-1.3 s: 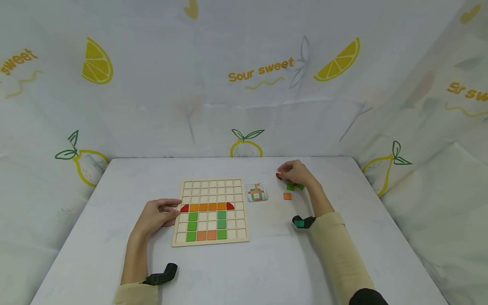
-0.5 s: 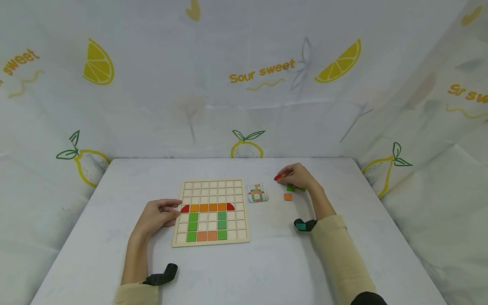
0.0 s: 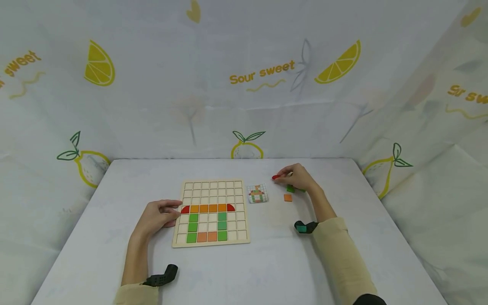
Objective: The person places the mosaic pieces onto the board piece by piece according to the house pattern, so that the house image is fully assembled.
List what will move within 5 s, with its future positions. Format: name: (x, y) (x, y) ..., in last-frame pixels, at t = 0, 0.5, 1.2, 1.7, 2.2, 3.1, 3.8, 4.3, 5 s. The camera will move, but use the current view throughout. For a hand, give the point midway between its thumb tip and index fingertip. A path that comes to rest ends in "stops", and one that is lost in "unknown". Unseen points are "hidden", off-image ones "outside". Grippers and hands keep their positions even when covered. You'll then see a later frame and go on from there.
red quarter-circle tile: (275, 177) (248, 178) (207, 193) (195, 200) stops
right hand: (283, 180) (256, 181) (213, 196) (201, 202) (201, 202) (226, 183) (274, 174) (296, 189) (298, 192)

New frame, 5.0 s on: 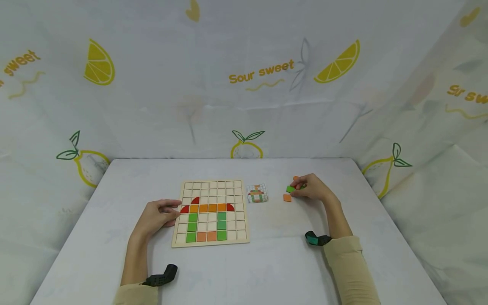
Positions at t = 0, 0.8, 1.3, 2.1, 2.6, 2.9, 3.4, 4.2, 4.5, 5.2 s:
green square tile: (291, 189) (288, 188) (261, 186) (213, 197) (203, 200) stops
right hand: (297, 192) (295, 192) (268, 190) (219, 200) (209, 203) (210, 202) (214, 199) (252, 180) (279, 177) (311, 188)

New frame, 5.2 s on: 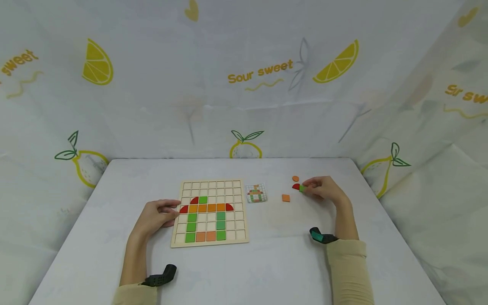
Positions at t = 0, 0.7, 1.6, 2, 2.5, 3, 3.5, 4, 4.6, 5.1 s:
green square tile: (303, 189) (303, 189) (291, 185) (267, 182) (236, 190) (214, 198) stops
right hand: (310, 188) (312, 192) (299, 187) (274, 185) (242, 193) (221, 201) (217, 202) (218, 201) (223, 195) (253, 182)

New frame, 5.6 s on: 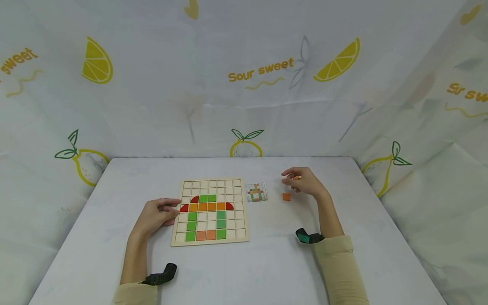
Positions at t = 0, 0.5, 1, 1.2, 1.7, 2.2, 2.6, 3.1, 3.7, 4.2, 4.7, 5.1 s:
red quarter-circle tile: (296, 185) (296, 185) (295, 186) (295, 186) (295, 186) (282, 182) (257, 184) (228, 193) (221, 196) stops
right hand: (289, 179) (304, 185) (304, 190) (302, 188) (300, 190) (286, 188) (261, 190) (232, 197) (224, 200) (227, 198) (230, 200) (235, 197)

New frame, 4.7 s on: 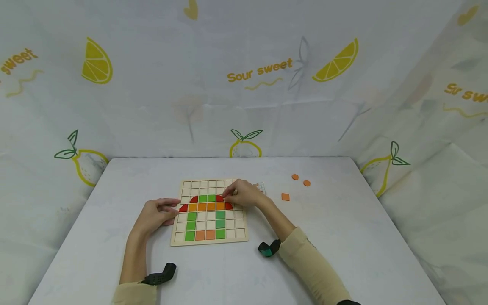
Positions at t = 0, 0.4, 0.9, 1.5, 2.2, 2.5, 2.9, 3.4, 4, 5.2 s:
orange square tile: (285, 197) (285, 197) (285, 196) (285, 196) (286, 198) (286, 199) (286, 200) (285, 199) (263, 191) (211, 191)
right hand: (229, 200) (235, 197) (264, 187) (288, 197) (293, 201) (293, 202) (293, 203) (291, 203) (270, 195) (216, 193)

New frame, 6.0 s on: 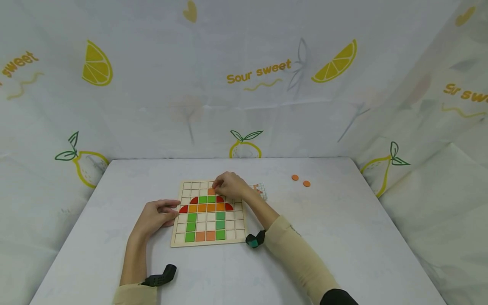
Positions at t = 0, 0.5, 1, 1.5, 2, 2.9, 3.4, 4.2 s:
orange round tile: (295, 177) (295, 177) (295, 177) (295, 177) (295, 178) (270, 174) (234, 178) (213, 185)
right hand: (219, 190) (229, 182) (268, 170) (299, 173) (301, 179) (275, 176) (239, 181) (217, 186)

